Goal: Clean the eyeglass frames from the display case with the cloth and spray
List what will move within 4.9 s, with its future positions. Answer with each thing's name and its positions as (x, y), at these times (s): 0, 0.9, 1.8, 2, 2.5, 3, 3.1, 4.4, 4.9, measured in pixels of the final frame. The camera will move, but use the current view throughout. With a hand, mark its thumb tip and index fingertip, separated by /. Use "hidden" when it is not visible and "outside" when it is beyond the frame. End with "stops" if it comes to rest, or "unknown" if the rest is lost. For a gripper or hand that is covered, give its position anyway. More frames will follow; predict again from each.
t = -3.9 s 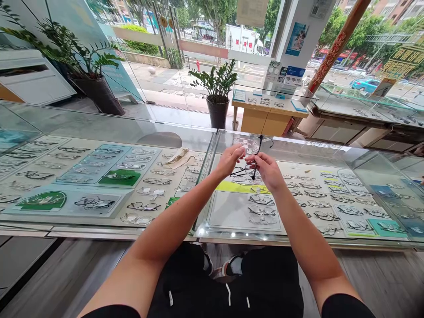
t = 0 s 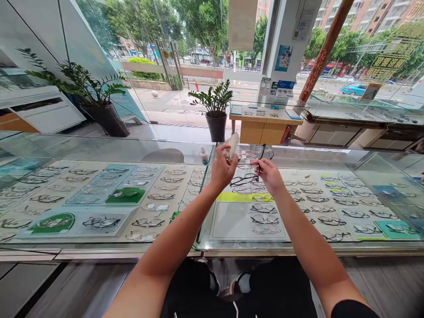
black half-rim eyeglasses: (256, 160) (254, 161) (252, 163) (252, 163) (249, 166) stops
beige cleaning cloth: (233, 146) (231, 163) (243, 157) (245, 158) (249, 160) (247, 163) stops
left hand: (238, 158)/(230, 149) (231, 152)/(227, 156) (241, 155)/(239, 161) (242, 155)/(241, 161) (249, 164)/(247, 160) (245, 157)/(244, 167) (245, 158)/(245, 166) (247, 165)/(247, 164) (242, 158)/(247, 165)
right hand: (258, 160)/(255, 165) (256, 162)/(253, 166) (248, 167)/(248, 173) stops

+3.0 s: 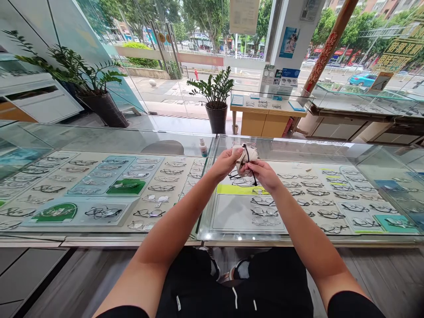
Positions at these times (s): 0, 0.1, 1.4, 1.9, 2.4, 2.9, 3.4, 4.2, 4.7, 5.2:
black half-rim eyeglasses: (248, 160) (249, 159) (248, 160) (249, 160) (249, 159) (248, 161) (247, 160) (256, 154) stops
beige cleaning cloth: (246, 155) (247, 156) (244, 157) (245, 157) (244, 157) (244, 157) (240, 162) (248, 169) stops
left hand: (245, 149)/(244, 160) (245, 151)/(245, 159) (247, 158)/(247, 157) (242, 150)/(247, 158) (249, 158)/(247, 157) (244, 154)/(245, 159) (244, 151)/(245, 162) (251, 160)/(248, 172) (258, 164)/(260, 157) (253, 156)/(259, 155)
right hand: (247, 163)/(244, 169) (248, 162)/(246, 168) (249, 163)/(247, 168) (249, 163)/(247, 168) (248, 164)/(246, 168) (249, 163)/(248, 168) (244, 169)/(242, 172) (259, 154)/(256, 157) (257, 155)/(254, 158) (255, 156)/(254, 155)

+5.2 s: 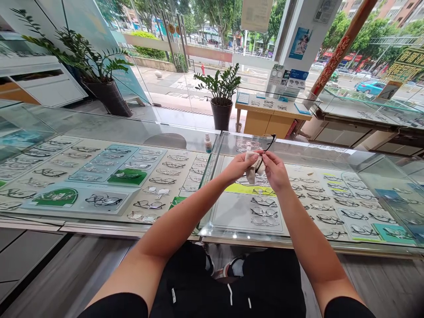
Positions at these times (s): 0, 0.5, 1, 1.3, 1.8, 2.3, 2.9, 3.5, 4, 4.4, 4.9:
left hand: (260, 155)/(265, 155) (265, 164)/(264, 157) (262, 158)/(264, 156) (262, 159)/(264, 156) (262, 161)/(264, 160) (259, 155)/(263, 158) (263, 162)/(264, 157) (262, 162)/(264, 156) (260, 158)/(262, 163) (262, 160)/(264, 158) (266, 164)/(265, 158)

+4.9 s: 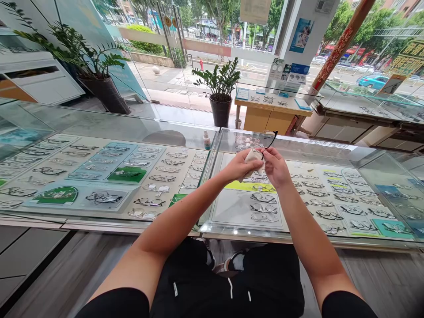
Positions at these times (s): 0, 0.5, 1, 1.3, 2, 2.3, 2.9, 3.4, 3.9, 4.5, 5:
black half-rim eyeglasses: (262, 148) (263, 148) (263, 147) (261, 149) (264, 149) (265, 150) (254, 154) (255, 153) (255, 114) (265, 101) (272, 96)
beige cleaning cloth: (253, 159) (252, 161) (252, 161) (248, 163) (223, 144) (215, 137) (219, 146) stops
left hand: (265, 161)/(264, 155) (263, 157)/(262, 158) (262, 159)/(257, 164) (259, 152)/(257, 161) unknown
right hand: (264, 152)/(264, 152) (264, 152)/(263, 152) (264, 151)/(264, 152) (261, 153)/(262, 153) (265, 152)/(265, 151) (269, 152)/(268, 154) (265, 160)/(263, 165) (269, 155)/(262, 163) (275, 137)/(280, 116) (276, 121)/(290, 101) (290, 117)/(306, 90)

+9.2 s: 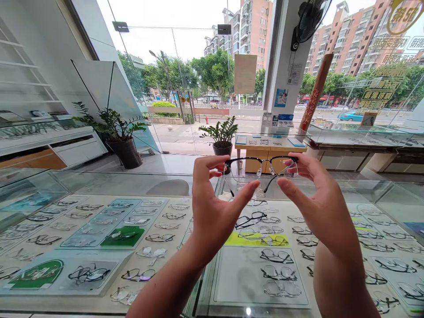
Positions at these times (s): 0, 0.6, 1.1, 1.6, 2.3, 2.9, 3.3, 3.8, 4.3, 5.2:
black half-rim eyeglasses: (262, 165) (262, 165) (261, 166) (261, 165) (265, 164) (264, 164) (260, 165) (267, 161) (264, 161) (273, 170)
left hand: (255, 182)/(229, 160) (255, 181)/(229, 159) (256, 183)/(228, 161) (256, 180)/(229, 159) (256, 179)/(232, 159) (258, 181)/(234, 158) (258, 179)/(232, 159) (256, 175)/(236, 156) (255, 175)/(227, 153) (259, 180)/(239, 151)
right hand: (277, 178)/(288, 156) (277, 178)/(288, 156) (277, 178)/(286, 155) (277, 178)/(287, 155) (278, 177)/(293, 152) (278, 177)/(289, 150) (276, 177)/(284, 155) (279, 173)/(295, 147) (289, 173)/(295, 144) (319, 165)/(294, 154)

